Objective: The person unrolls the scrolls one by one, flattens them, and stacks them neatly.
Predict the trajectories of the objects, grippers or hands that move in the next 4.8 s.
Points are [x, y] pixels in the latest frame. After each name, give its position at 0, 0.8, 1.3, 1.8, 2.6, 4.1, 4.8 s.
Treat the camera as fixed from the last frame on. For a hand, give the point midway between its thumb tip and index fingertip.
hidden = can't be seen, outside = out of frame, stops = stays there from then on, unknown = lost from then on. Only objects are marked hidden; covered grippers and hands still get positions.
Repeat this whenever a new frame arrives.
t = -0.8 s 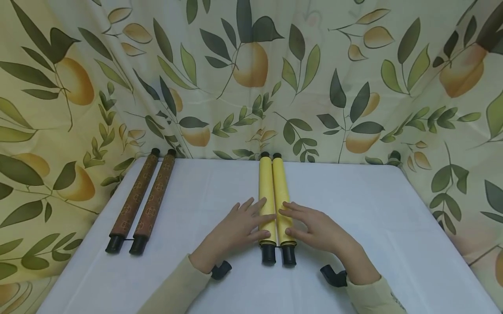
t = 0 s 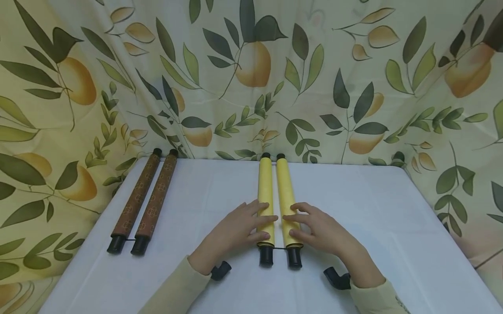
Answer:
left hand: [282, 228] [279, 227] [276, 228] [276, 225] [271, 224] [268, 219] [265, 219]
right hand: [295, 227] [299, 226] [303, 226] [305, 227] [308, 224] [314, 223] [317, 222]

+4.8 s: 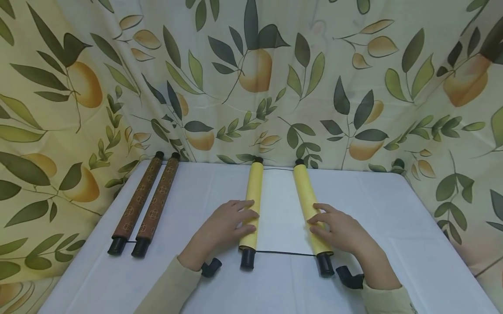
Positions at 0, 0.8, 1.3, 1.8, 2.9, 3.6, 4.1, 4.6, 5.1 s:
left hand: [265, 223] [263, 216] [258, 215] [255, 215] [247, 217] [241, 217] [238, 219] [232, 223] [228, 222]
right hand: [318, 227] [322, 226] [325, 225] [326, 225] [331, 225] [333, 228] [334, 226] [337, 224] [340, 225]

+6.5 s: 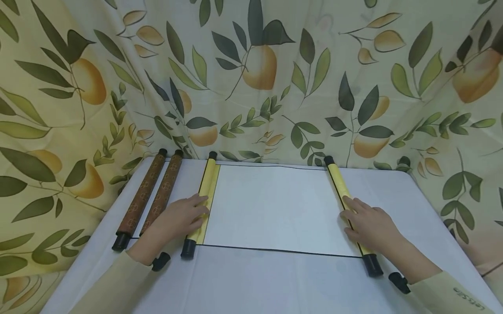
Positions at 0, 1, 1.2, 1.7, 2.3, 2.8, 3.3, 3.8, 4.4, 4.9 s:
left hand: [213, 215] [212, 221] [212, 220] [210, 219] [211, 221] [196, 212] [154, 204] [149, 205] [159, 202] [159, 198]
right hand: [352, 223] [361, 224] [364, 225] [370, 229] [369, 228] [345, 219] [273, 216] [197, 220] [165, 212] [165, 201]

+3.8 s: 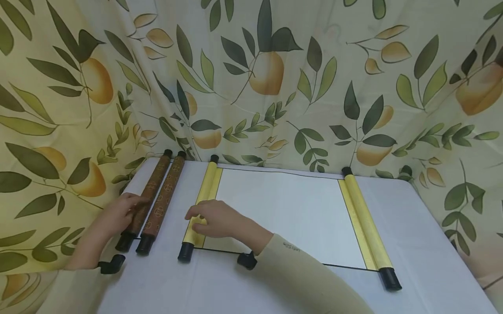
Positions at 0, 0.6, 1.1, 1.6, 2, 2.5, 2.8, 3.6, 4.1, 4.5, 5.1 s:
brown patterned scroll with black ends: [156, 199] [158, 199] [159, 203] [172, 202] [194, 199] [228, 198] [245, 199] [264, 198] [267, 199] stops
left hand: [151, 205] [161, 203] [162, 199] [179, 199] [201, 194] [234, 192] [251, 193] [265, 192] stops
right hand: [199, 222] [167, 213] [168, 202] [183, 201] [204, 193] [242, 192] [258, 194] [280, 191] [283, 191] [284, 191] [287, 190]

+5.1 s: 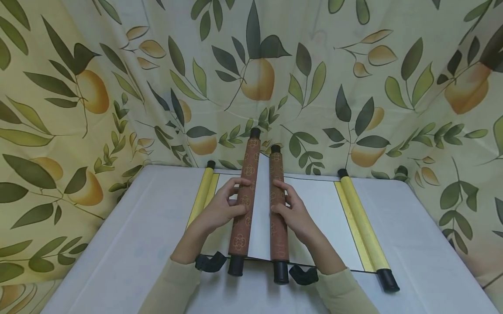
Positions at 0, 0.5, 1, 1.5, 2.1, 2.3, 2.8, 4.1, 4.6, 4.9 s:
left hand: [257, 195] [255, 193] [253, 193] [252, 191] [250, 190] [250, 191] [248, 189] [243, 186] stops
right hand: [281, 193] [284, 191] [285, 191] [288, 189] stops

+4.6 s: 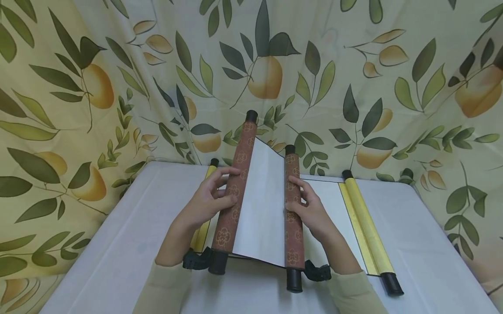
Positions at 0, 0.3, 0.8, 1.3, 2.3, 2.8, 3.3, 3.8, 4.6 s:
brown patterned scroll with black ends: [265, 197] [265, 197] [263, 198] [262, 197] [261, 196] [257, 194] [251, 192] [256, 195] [264, 209]
left hand: [247, 185] [246, 185] [244, 183] [241, 181] [235, 178] [229, 176] [219, 171] [225, 172] [229, 196]
right hand: [298, 190] [297, 191] [296, 192] [297, 192] [298, 191] [298, 192] [298, 192] [307, 194] [322, 198]

